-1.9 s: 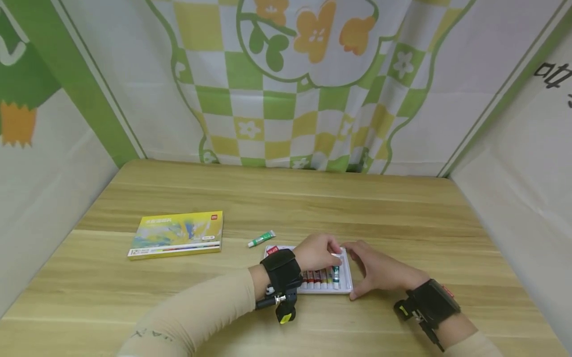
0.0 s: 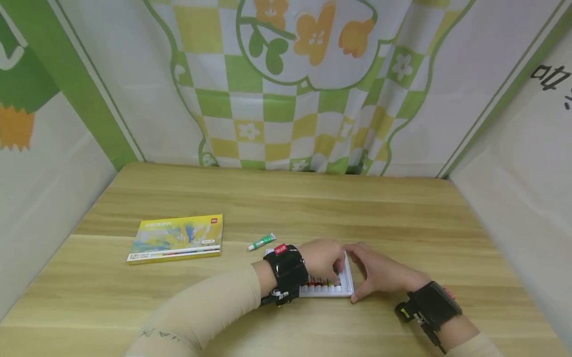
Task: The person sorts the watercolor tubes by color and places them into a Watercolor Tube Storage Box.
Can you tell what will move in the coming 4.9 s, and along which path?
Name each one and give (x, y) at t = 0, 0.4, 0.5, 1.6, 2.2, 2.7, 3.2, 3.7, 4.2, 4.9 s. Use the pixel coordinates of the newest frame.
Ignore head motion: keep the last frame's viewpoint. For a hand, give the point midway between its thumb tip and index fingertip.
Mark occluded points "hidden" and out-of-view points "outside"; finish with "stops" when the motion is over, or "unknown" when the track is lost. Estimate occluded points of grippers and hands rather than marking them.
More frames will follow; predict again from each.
light green paint tube: (262, 242) hidden hidden (275, 233) (348, 272) (345, 276) (346, 274) hidden hidden (344, 274)
left hand: (329, 275) (296, 252) (280, 242) (276, 231) (347, 256) (340, 263) (338, 277) (336, 278) (336, 277) (283, 251)

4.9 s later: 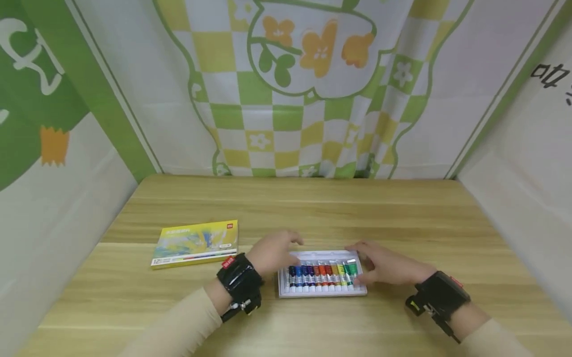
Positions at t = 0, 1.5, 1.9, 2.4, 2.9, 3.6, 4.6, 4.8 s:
left hand: (296, 252) (276, 256) (278, 258) (280, 255) (285, 255) (294, 260) (287, 266) (287, 273)
right hand: (340, 262) (333, 256) (333, 256) (332, 255) (331, 256) (326, 258) (331, 252) (326, 251)

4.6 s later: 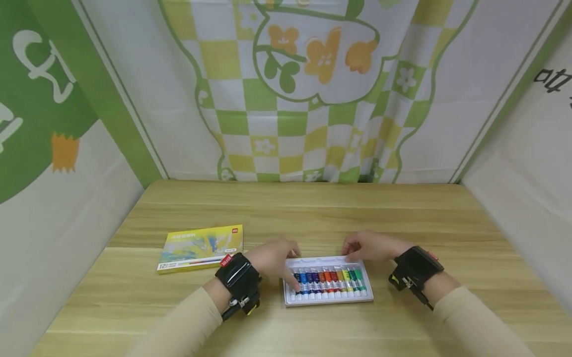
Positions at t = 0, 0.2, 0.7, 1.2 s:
left hand: (292, 270) (292, 277) (291, 248) (303, 250)
right hand: (336, 256) (331, 254) (341, 267) (341, 278)

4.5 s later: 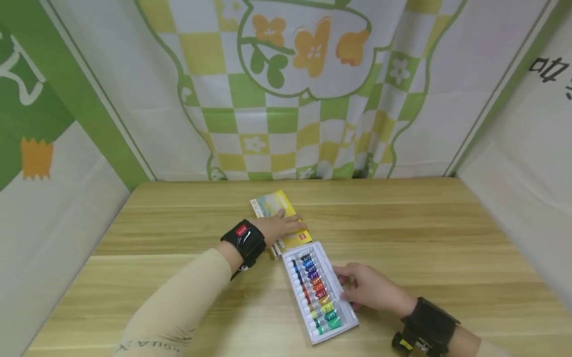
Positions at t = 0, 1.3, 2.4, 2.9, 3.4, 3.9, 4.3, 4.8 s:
white paint tube tray: (320, 292) (315, 291) (309, 278) (303, 267) (307, 271) (306, 271) (304, 266) (296, 256)
left hand: (281, 228) (281, 231) (280, 232) (281, 234) (279, 229) (256, 207) stops
right hand: (325, 279) (320, 274) (319, 270) (314, 262) (326, 274) (329, 277) (328, 272) (320, 264)

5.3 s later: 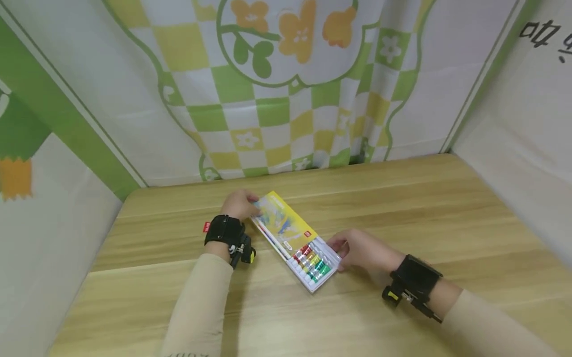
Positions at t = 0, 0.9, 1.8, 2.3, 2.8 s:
white paint tube tray: (299, 248) (296, 240) (291, 238) (286, 235) (285, 235)
right hand: (323, 255) (317, 245) (313, 241) stops

